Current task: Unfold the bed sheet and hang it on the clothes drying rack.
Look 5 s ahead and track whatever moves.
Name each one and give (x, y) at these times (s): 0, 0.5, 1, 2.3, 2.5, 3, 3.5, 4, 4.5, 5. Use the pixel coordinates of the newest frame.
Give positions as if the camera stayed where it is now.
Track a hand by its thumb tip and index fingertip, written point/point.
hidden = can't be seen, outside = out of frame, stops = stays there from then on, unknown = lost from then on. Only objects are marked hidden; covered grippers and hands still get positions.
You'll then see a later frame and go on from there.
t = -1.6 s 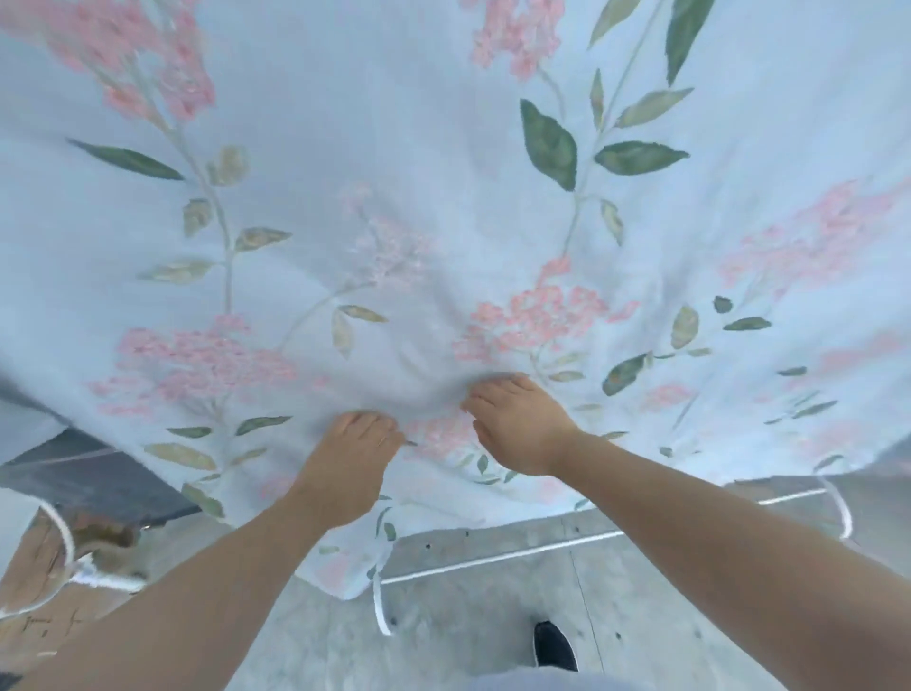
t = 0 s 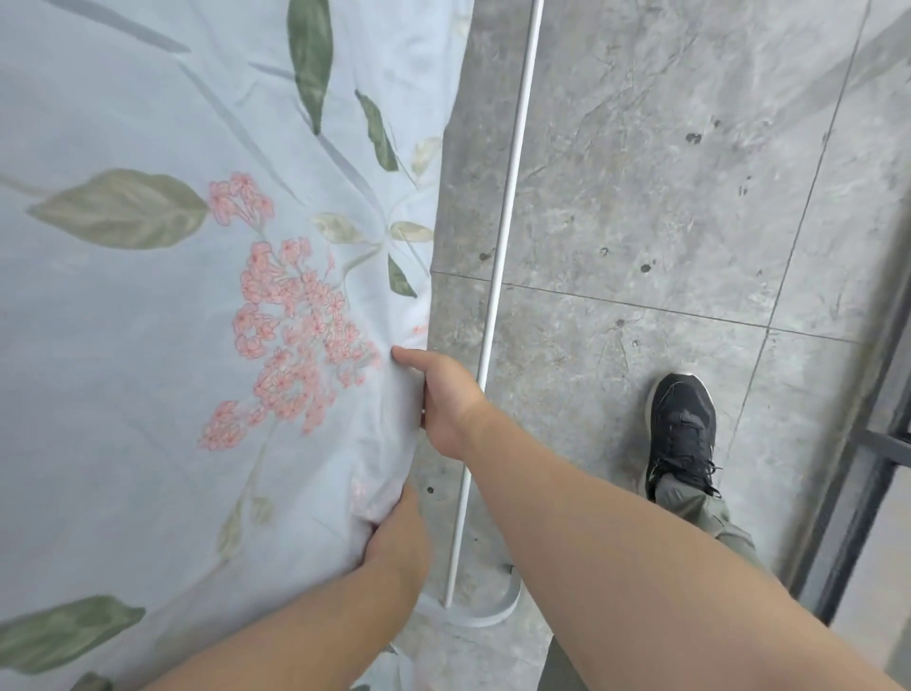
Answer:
pale blue floral bed sheet: (214, 313) (233, 292) (193, 196) outside outside outside hidden hidden hidden hidden
right hand: (387, 356)/(382, 362) (378, 328)/(369, 344) (405, 217)/(422, 238) outside outside outside outside outside unknown

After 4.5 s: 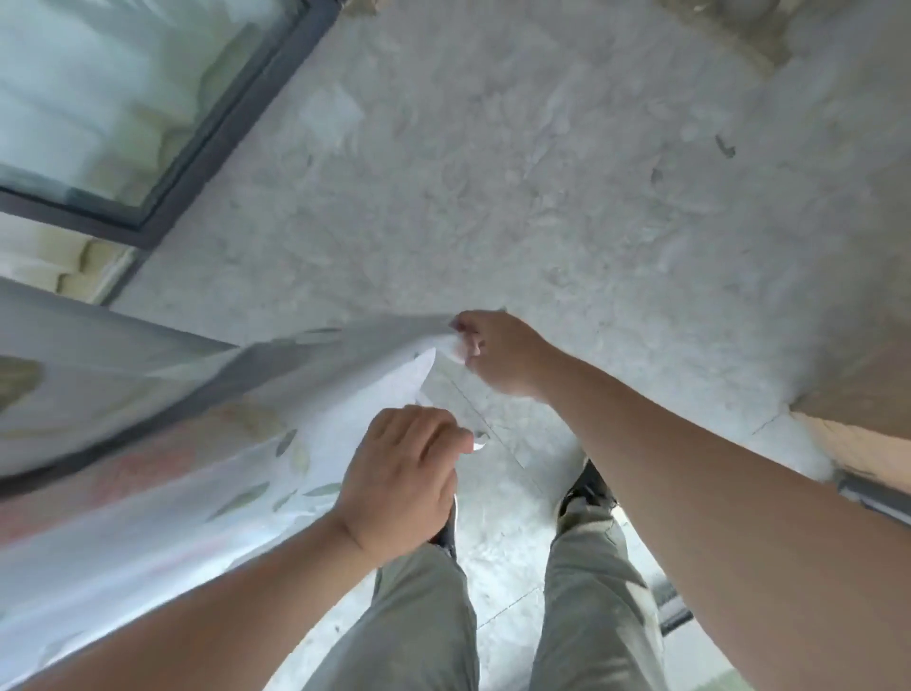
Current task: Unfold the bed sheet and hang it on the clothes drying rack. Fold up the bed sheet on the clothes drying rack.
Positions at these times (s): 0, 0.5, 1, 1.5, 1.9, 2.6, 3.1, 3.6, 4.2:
pale blue floral bed sheet: (185, 456) (166, 463) (128, 513) (42, 471) (111, 448) outside hidden hidden hidden
left hand: (436, 447)/(460, 434) (362, 491)/(374, 468) (349, 464)/(356, 446) (479, 402)/(478, 364) (565, 308)/(561, 267) (578, 265)/(534, 256) unknown
right hand: (476, 347)/(445, 334) (441, 357)/(412, 369) (269, 409)/(254, 393) (362, 228)/(375, 209) (438, 182)/(465, 171) (445, 127)/(440, 157) unknown

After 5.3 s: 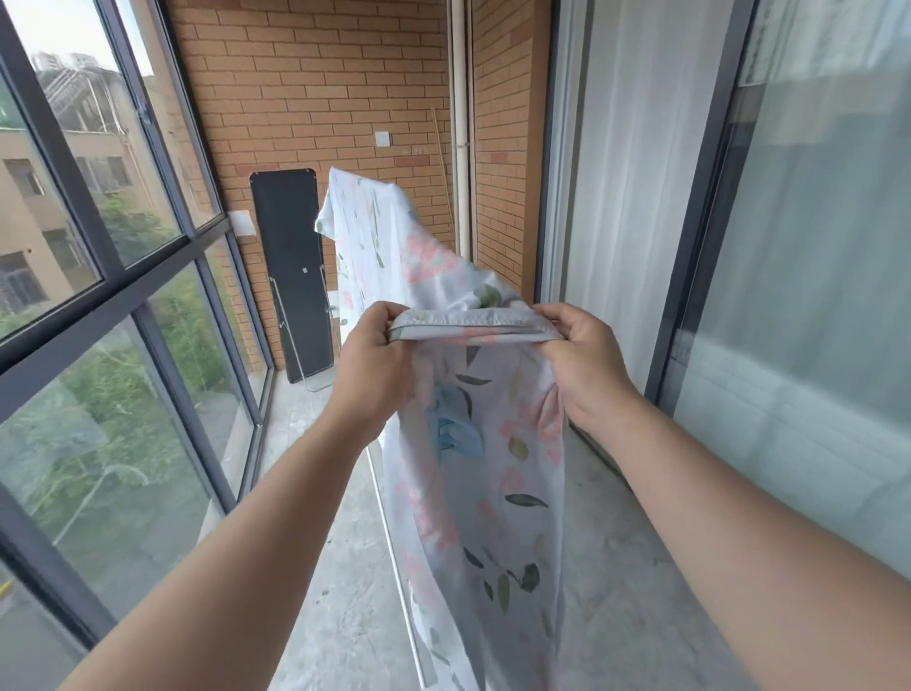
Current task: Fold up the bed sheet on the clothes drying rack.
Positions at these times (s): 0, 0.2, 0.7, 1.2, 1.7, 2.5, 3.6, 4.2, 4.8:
pale blue floral bed sheet: (463, 413) (454, 393) (409, 366) (389, 327) (411, 282) (393, 254) (389, 237) (389, 270) (381, 284)
left hand: (409, 334)/(415, 329) (438, 340)/(420, 301) (407, 267)/(388, 255) (407, 221)/(377, 239) (403, 233)/(415, 206) (376, 164)/(394, 176) (381, 174)/(404, 161) (369, 183)/(389, 207) (369, 173)/(368, 193)
right hand: (521, 331)/(518, 311) (515, 311)/(502, 303) (480, 246)/(467, 238) (435, 224)/(431, 208) (422, 189)/(409, 182) (390, 175)/(367, 167) (396, 170)/(369, 161) (398, 169)/(376, 191) (380, 170)/(378, 177)

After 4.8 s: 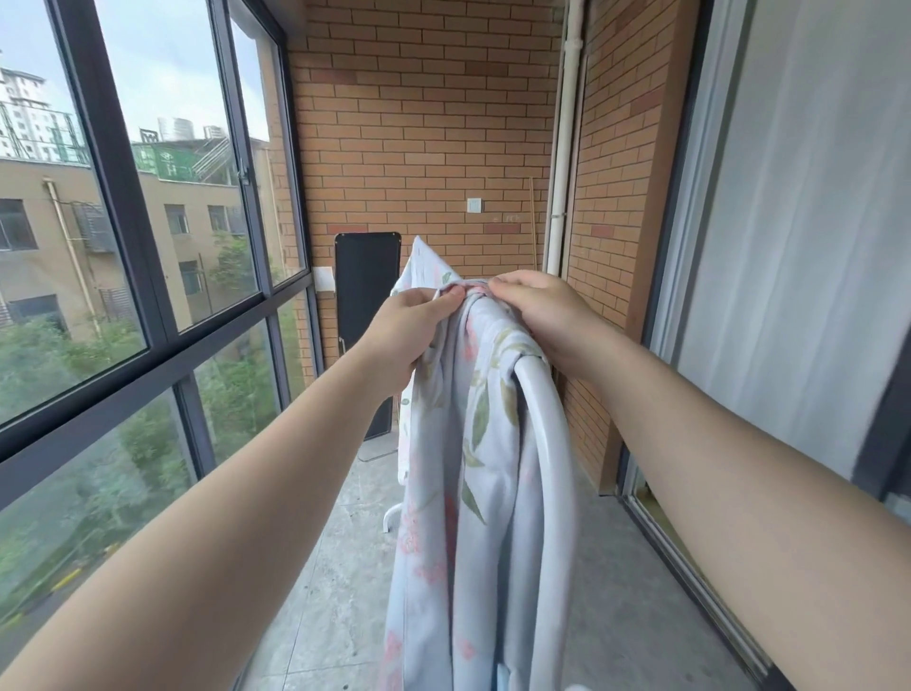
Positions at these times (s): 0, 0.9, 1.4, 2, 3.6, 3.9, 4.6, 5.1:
pale blue floral bed sheet: (463, 470) (465, 469) (467, 450) (466, 442) (493, 425) (481, 441) (524, 583) (471, 593)
left hand: (468, 287)/(460, 311) (444, 293)/(454, 286) (438, 290)/(445, 292) (442, 275)/(443, 293) (444, 297)/(435, 284) (462, 333)/(462, 302) (511, 440)/(509, 374) (499, 414)/(469, 380)
right hand: (486, 280)/(480, 290) (506, 280)/(504, 290) (484, 264)/(478, 271) (463, 267)/(459, 266) unknown

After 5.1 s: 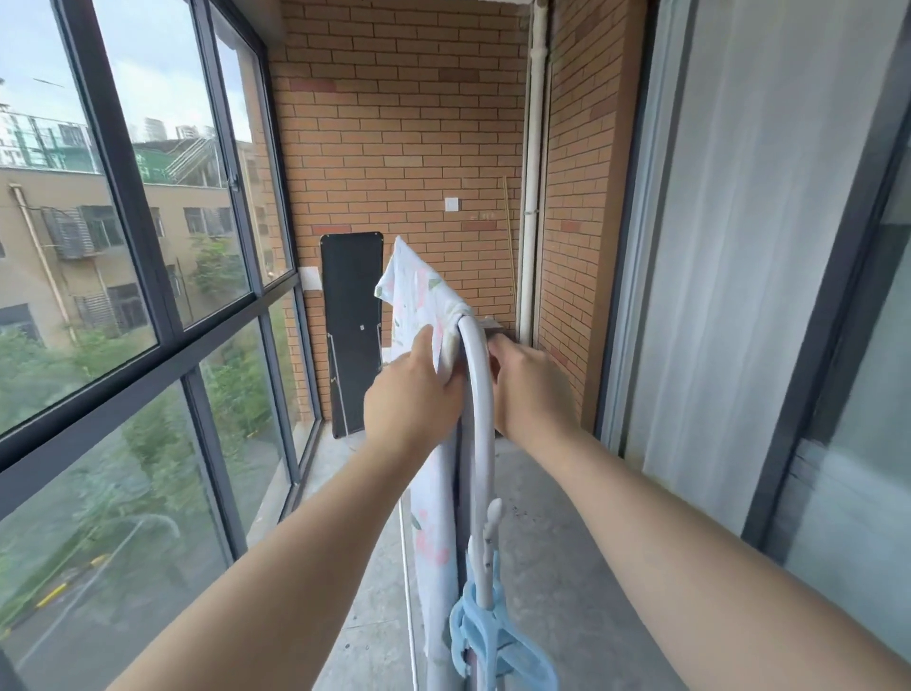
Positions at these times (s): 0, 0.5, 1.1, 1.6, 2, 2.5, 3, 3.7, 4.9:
pale blue floral bed sheet: (438, 470) (449, 488) (454, 471) (457, 474) (464, 478) (461, 490) (487, 504) (493, 505) (482, 497)
left hand: (454, 358)/(435, 338) (408, 325)/(411, 330) (457, 309)/(476, 304) (457, 331)/(458, 335) (452, 333)/(455, 359) (470, 318)/(462, 329) (475, 332)/(462, 340) (483, 340)/(465, 346) (476, 341)/(482, 312)
right hand: (497, 357)/(492, 367) (525, 335)/(529, 353) (510, 311)/(502, 307) (504, 322)/(493, 317) (511, 326)/(505, 326) (503, 335)/(504, 350) (508, 340)/(506, 344) (504, 336)/(515, 358) (567, 372)/(552, 402)

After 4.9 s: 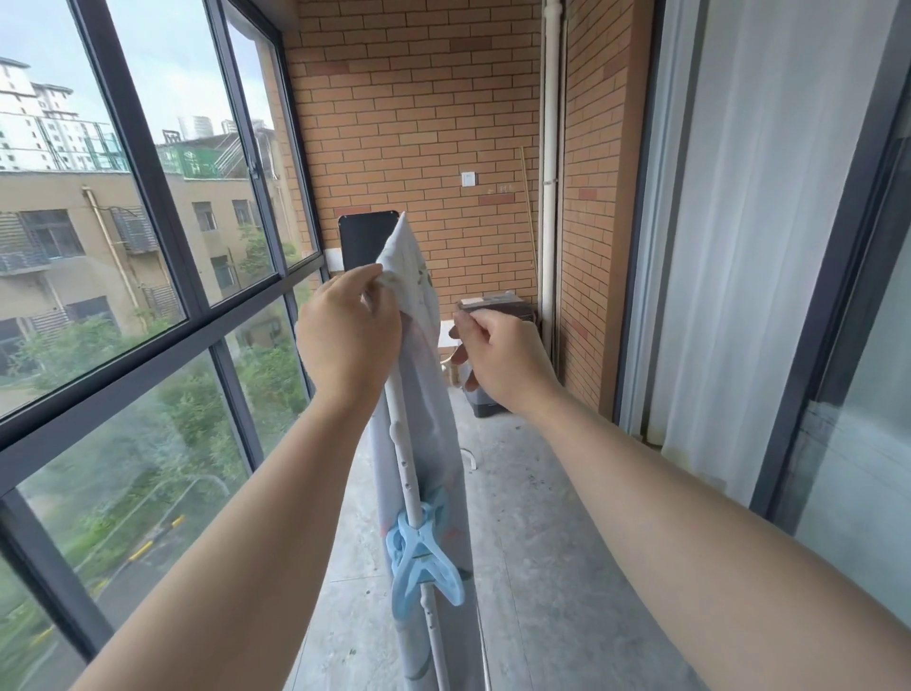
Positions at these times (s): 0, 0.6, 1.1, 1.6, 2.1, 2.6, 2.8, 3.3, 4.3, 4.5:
pale blue floral bed sheet: (424, 435) (446, 417) (432, 424) (424, 446) (398, 468) (427, 427) (399, 409) (275, 410) stops
left hand: (368, 283)/(380, 260) (375, 382)/(386, 348) (373, 440)/(371, 457) (321, 487)/(328, 497) (304, 528)/(310, 529) (394, 676)/(407, 675) outside (601, 499)/(610, 490) (541, 324)/(543, 320) (533, 303)/(534, 299)
right hand: (463, 312)/(457, 341) (485, 398)/(483, 405) (487, 441)/(489, 431) (497, 474)/(494, 480) (499, 502)/(498, 515) (500, 565)/(486, 575) (532, 555)/(517, 562) (677, 429)/(666, 433) (589, 303)/(582, 305) (574, 289)/(568, 292)

